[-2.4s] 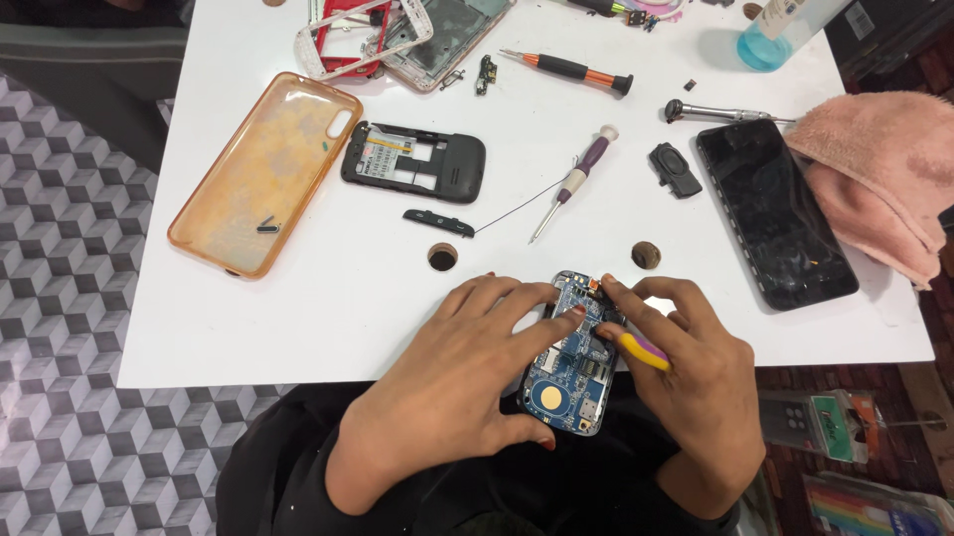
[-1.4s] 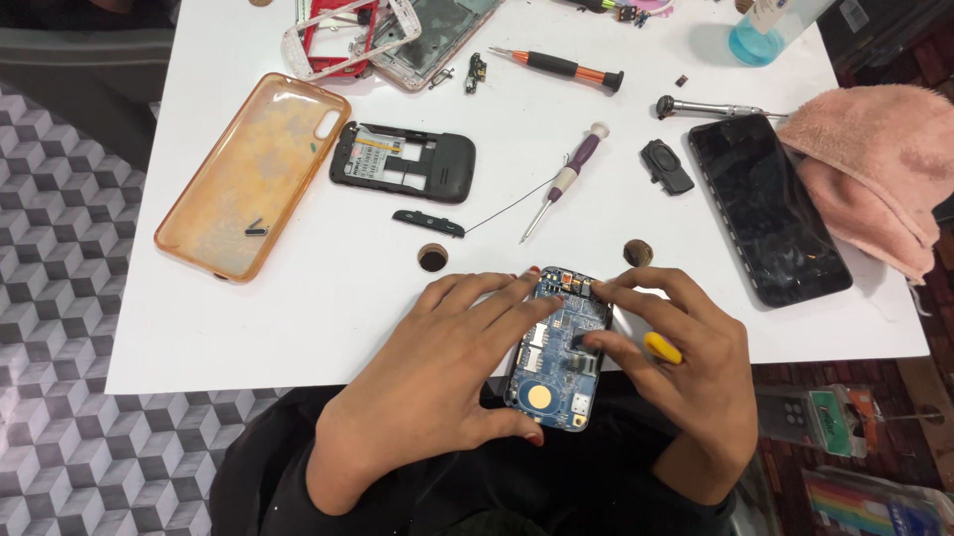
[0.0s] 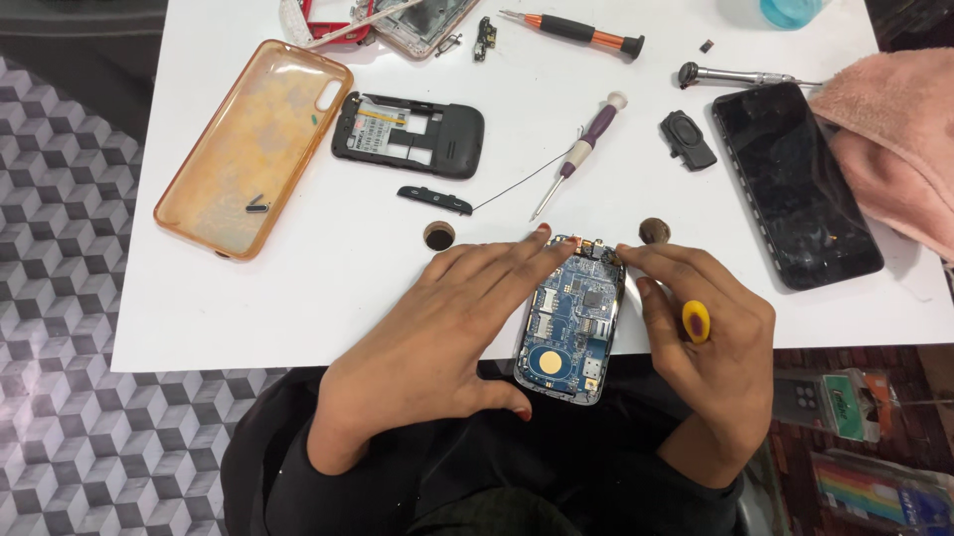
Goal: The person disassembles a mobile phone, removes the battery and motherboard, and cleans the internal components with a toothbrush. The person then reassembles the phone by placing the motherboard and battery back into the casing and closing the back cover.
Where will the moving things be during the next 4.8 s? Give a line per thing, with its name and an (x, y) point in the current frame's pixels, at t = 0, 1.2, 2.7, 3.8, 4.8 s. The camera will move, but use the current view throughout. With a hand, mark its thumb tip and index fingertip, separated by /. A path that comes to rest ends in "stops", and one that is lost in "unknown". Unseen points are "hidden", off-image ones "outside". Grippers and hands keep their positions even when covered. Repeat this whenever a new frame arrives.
blue phone motherboard: (571, 317) (577, 307) (626, 318) (578, 322) (570, 310)
yellow and purple toothbrush: (695, 323) (720, 315) (687, 424) (658, 420) (651, 422)
left hand: (535, 431)/(563, 246) (563, 319)/(577, 214) (538, 314)/(551, 284) (533, 326)/(562, 265) (523, 345)/(560, 274)
right hand: (644, 281)/(629, 246) (649, 280)/(647, 236) (654, 340)/(628, 322) (578, 418)/(570, 354) (567, 398)/(560, 360)

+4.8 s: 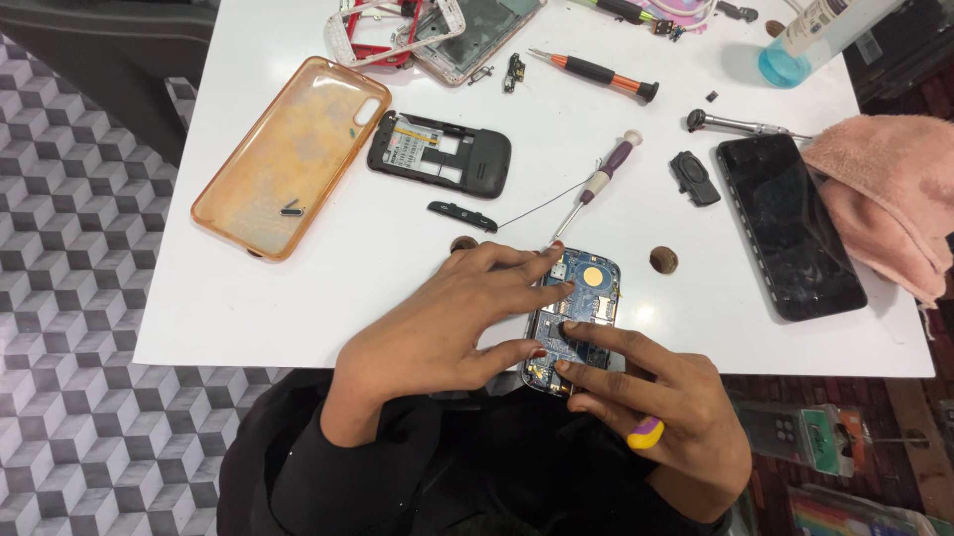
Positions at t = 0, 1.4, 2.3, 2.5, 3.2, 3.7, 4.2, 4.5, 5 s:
blue phone motherboard: (575, 323) (574, 322) (583, 321) (584, 321) (594, 341) (625, 325) (692, 284) (691, 280) (649, 298)
yellow and purple toothbrush: (648, 430) (673, 414) (610, 489) (625, 479) (679, 445) (752, 429) (788, 387) (781, 388) (745, 409)
left hand: (531, 354)/(568, 289) (536, 381)/(568, 298) (549, 410)/(568, 251) (549, 413)/(569, 261) (558, 367)/(567, 206) (560, 345)/(573, 236) (571, 301)/(574, 245) (562, 385)/(562, 282) (574, 387)/(556, 298)
right hand: (570, 406)/(565, 370) (576, 406)/(574, 370) (602, 461)/(601, 425) (605, 485)/(604, 445) (629, 500)/(628, 449) (678, 373)/(680, 343) (753, 317)/(745, 311) (747, 317)/(740, 307) (709, 324)/(719, 308)

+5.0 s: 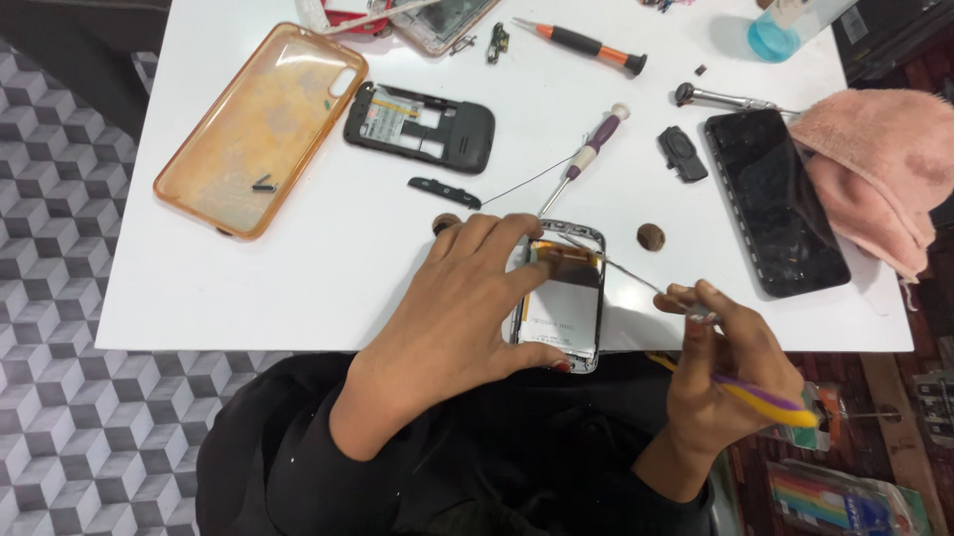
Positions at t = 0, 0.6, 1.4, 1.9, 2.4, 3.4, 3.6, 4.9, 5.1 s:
blue phone motherboard: (634, 275) (674, 291) (669, 273) (646, 229) stops
yellow and purple toothbrush: (727, 386) (757, 388) (759, 389) (721, 345) (721, 340) (701, 416) (631, 432) (602, 437) (601, 437)
narrow black plastic button strip: (444, 192) (444, 192) (444, 192) (444, 192) (446, 194) (574, 203) (553, 197) hidden hidden
left hand: (558, 367)/(540, 278) (543, 315)/(546, 251) (546, 349)/(538, 238) (495, 262)/(493, 204) (449, 214)/(444, 190) (516, 270)/(572, 207) (523, 262)/(556, 205) (536, 292)/(535, 279) (543, 295)/(558, 249)
right hand: (693, 302)/(703, 285) (747, 309)/(770, 306) (716, 305)/(739, 294) (711, 300)/(688, 272) (704, 295)/(686, 272) (647, 336)/(647, 312) (568, 379)/(579, 336) (535, 397)/(532, 376) (540, 401)/(529, 376)

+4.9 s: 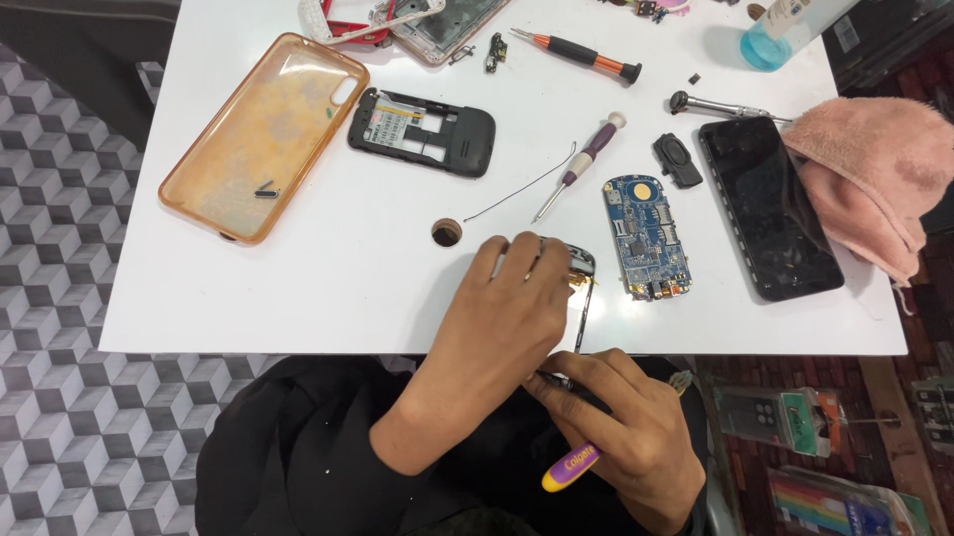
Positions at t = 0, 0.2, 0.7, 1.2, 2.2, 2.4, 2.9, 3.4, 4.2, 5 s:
phone front housing with white-backed display: (555, 313) (556, 312) (553, 309) (552, 316) (544, 308) (545, 309) (547, 311) (578, 310) stops
yellow and purple toothbrush: (605, 439) (604, 439) (604, 437) (605, 440) (602, 436) (602, 436) (602, 437) (690, 424) (677, 426) (672, 423)
left hand: (539, 296)/(538, 284) (546, 299)/(560, 254) (539, 307)/(549, 266) (537, 307)/(540, 280) (515, 252)/(521, 235) (513, 255)/(520, 234) (543, 251)/(533, 244) (524, 272)/(516, 264) (501, 293)/(520, 268) (508, 268)/(518, 258)
right hand: (538, 400)/(535, 378) (544, 404)/(532, 379) (546, 404)/(533, 381) (545, 405)/(543, 381) (539, 394)/(526, 369) (537, 392)/(526, 369) (538, 390)/(530, 368) (623, 381)/(609, 360) (622, 379)/(607, 357) (619, 377)/(603, 354)

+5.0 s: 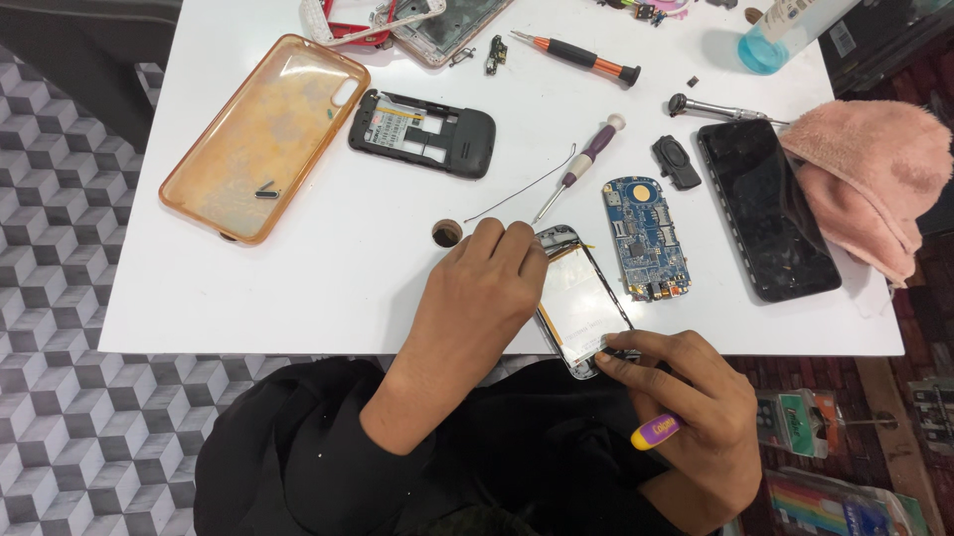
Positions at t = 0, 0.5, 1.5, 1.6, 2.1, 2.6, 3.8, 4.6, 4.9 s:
blue phone motherboard: (645, 238) (645, 238) (645, 238) (645, 238) (645, 238) (652, 262) (587, 291) (583, 298) (590, 296)
yellow and purple toothbrush: (675, 421) (674, 422) (673, 423) (673, 424) (688, 428) (711, 383) (676, 432) (666, 424) (680, 430)
left hand: (511, 268)/(522, 258) (520, 271)/(522, 258) (498, 267)/(546, 232) (481, 275)/(525, 251) (502, 273)/(545, 248) (513, 309)/(531, 284) (502, 280)/(524, 278) (541, 283)/(535, 265) (584, 322)/(570, 252)
right hand: (622, 376)/(607, 353) (619, 373)/(607, 354) (618, 377)/(605, 353) (617, 375)/(604, 353) (632, 360)/(633, 338) (668, 331)/(680, 298) (615, 353)/(613, 335) (631, 371)/(606, 330) (611, 374)/(608, 338)

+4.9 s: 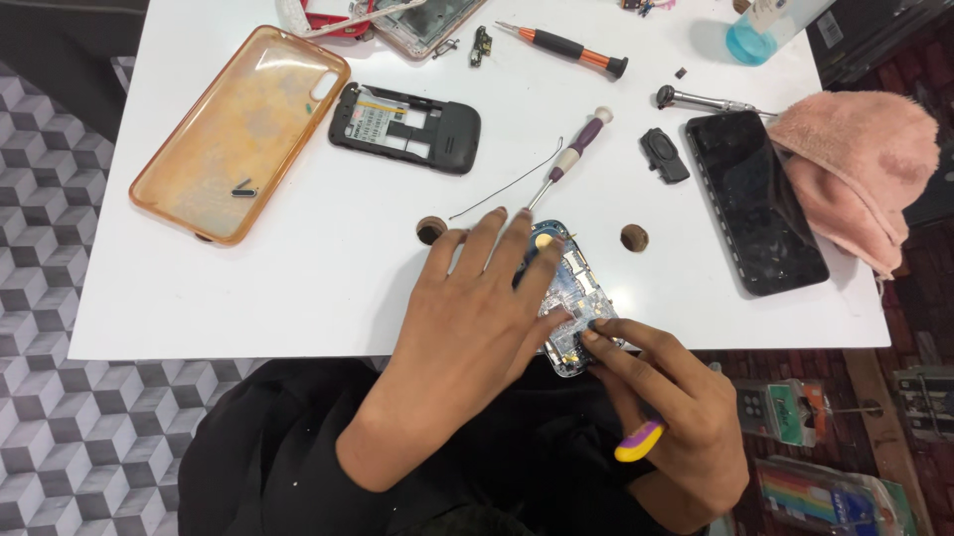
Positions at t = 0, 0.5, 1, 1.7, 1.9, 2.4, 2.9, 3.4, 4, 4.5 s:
yellow and purple toothbrush: (660, 426) (661, 422) (656, 414) (692, 429) (689, 420) (741, 420) (760, 427) (764, 270) (690, 268) (730, 295)
small black speaker module: (663, 155) (663, 155) (663, 155) (663, 155) (663, 155) (663, 155) (663, 155) (663, 155) (631, 163) (594, 200)
left hand: (564, 317)/(548, 246) (565, 382)/(578, 302) (572, 391)/(575, 300) (229, 179)/(228, 156) (269, 183)/(268, 176) (498, 242)/(492, 224) (619, 406)/(622, 372) (555, 376)/(590, 350) (564, 357)/(562, 334) (519, 321)/(520, 302)
right hand: (592, 370)/(588, 333) (595, 365)/(585, 336) (597, 368)/(583, 338) (609, 365)/(629, 332) (619, 354)/(635, 325) (858, 472)/(760, 367) (847, 471)/(811, 426) (749, 313)/(769, 290) (680, 291)/(698, 268) (693, 336)/(701, 312)

